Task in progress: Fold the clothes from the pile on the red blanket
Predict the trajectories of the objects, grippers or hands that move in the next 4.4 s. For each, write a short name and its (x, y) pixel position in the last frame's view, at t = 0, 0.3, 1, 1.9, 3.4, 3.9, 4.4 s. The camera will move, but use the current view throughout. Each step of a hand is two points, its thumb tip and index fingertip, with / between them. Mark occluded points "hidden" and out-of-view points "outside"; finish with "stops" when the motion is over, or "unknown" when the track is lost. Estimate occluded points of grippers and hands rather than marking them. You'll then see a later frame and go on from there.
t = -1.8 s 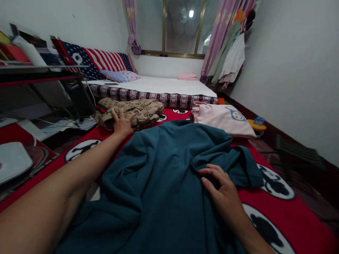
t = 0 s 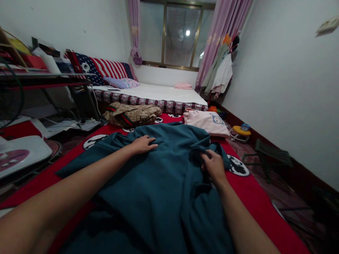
dark teal coat: (162, 176) (163, 174) (162, 173) (156, 165) (155, 170) (149, 172) (148, 173)
left hand: (157, 144)/(155, 138) (152, 134)/(147, 123) (151, 139)/(152, 136) (149, 145)/(153, 133) (154, 167)/(157, 155) outside/(180, 236) (161, 171)/(168, 159)
right hand: (203, 153)/(201, 153) (224, 150)/(239, 143) (188, 142)/(202, 135) (188, 149)/(187, 139) (215, 214)/(210, 199) unknown

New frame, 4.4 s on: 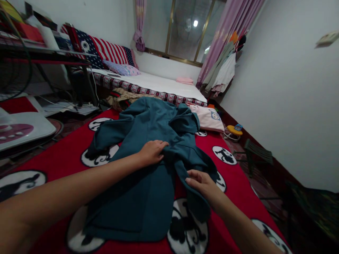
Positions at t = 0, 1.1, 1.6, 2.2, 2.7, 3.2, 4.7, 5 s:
dark teal coat: (151, 155) (149, 162) (151, 159) (158, 158) (156, 160) (154, 164) (162, 152) (162, 153)
left hand: (162, 154)/(169, 145) (167, 164)/(178, 168) (133, 208)/(151, 177) (129, 169)/(128, 163) (115, 160)/(126, 146) unknown

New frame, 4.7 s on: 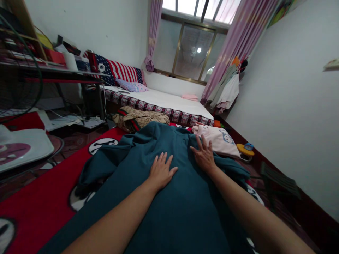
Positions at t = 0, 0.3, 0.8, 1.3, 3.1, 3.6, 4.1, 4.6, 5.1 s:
dark teal coat: (168, 183) (169, 185) (168, 186) (169, 190) (159, 198) (174, 210) (170, 195) (166, 196) (159, 205)
right hand: (194, 154)/(189, 149) (209, 143)/(204, 137) (183, 155)/(184, 147) (181, 162)/(186, 153) (179, 169)/(178, 163) unknown

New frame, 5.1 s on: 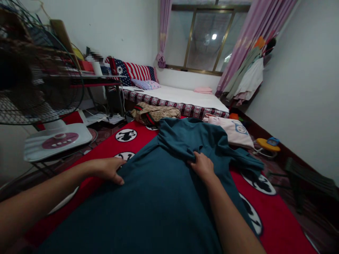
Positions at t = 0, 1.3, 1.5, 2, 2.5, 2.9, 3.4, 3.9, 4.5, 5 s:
dark teal coat: (169, 180) (194, 176) (193, 173) (189, 167) (193, 166) (194, 166) (193, 166) (194, 166) (196, 181) (195, 189)
left hand: (123, 182)/(129, 174) (178, 148)/(177, 137) (178, 153)/(175, 142) (172, 148)/(175, 143) (173, 148)/(176, 144) (172, 149)/(176, 144) (180, 154)/(183, 145) stops
right hand: (188, 161)/(191, 154) (229, 150)/(228, 142) (228, 140)/(228, 129) (176, 120)/(181, 110) (192, 123)/(190, 122) (186, 124)/(189, 122) (184, 126)/(185, 125) (178, 128)/(179, 123) (188, 152)/(182, 147) outside/(125, 253)

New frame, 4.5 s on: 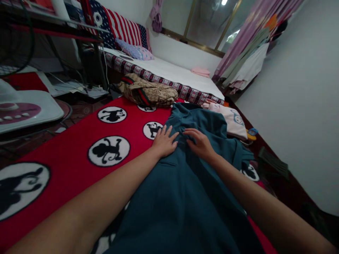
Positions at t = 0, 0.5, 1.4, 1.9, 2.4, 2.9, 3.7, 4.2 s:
dark teal coat: (193, 169) (196, 180) (194, 174) (193, 166) (195, 171) (196, 174) (197, 170) (195, 163)
left hand: (178, 142)/(179, 132) (178, 141)/(178, 132) (187, 145)/(184, 133) (188, 147)/(185, 135) (186, 144)/(185, 125) (177, 125)/(179, 126) (174, 139)/(177, 139) (177, 135)/(181, 129)
right hand: (188, 140)/(182, 134) outside (218, 217)/(205, 204) (231, 153)/(230, 143) (254, 129)/(252, 125) (269, 137)/(265, 126) (204, 209)/(195, 195) (183, 208)/(179, 202)

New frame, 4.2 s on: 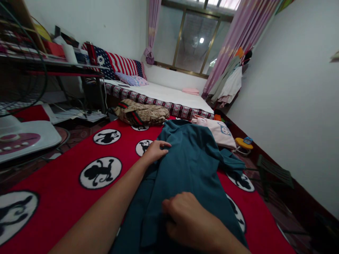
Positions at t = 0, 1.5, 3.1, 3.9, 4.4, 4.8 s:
dark teal coat: (184, 178) (182, 170) (184, 185) (185, 185) (184, 182) (184, 185)
left hand: (167, 151)/(171, 145) (163, 139)/(168, 133) (168, 143)/(167, 138) (180, 161)/(179, 152) stops
right hand: (172, 227)/(169, 221) (169, 145)/(164, 141) outside/(143, 235) (245, 168)/(243, 162) (236, 168)/(236, 167) (239, 148)/(233, 146)

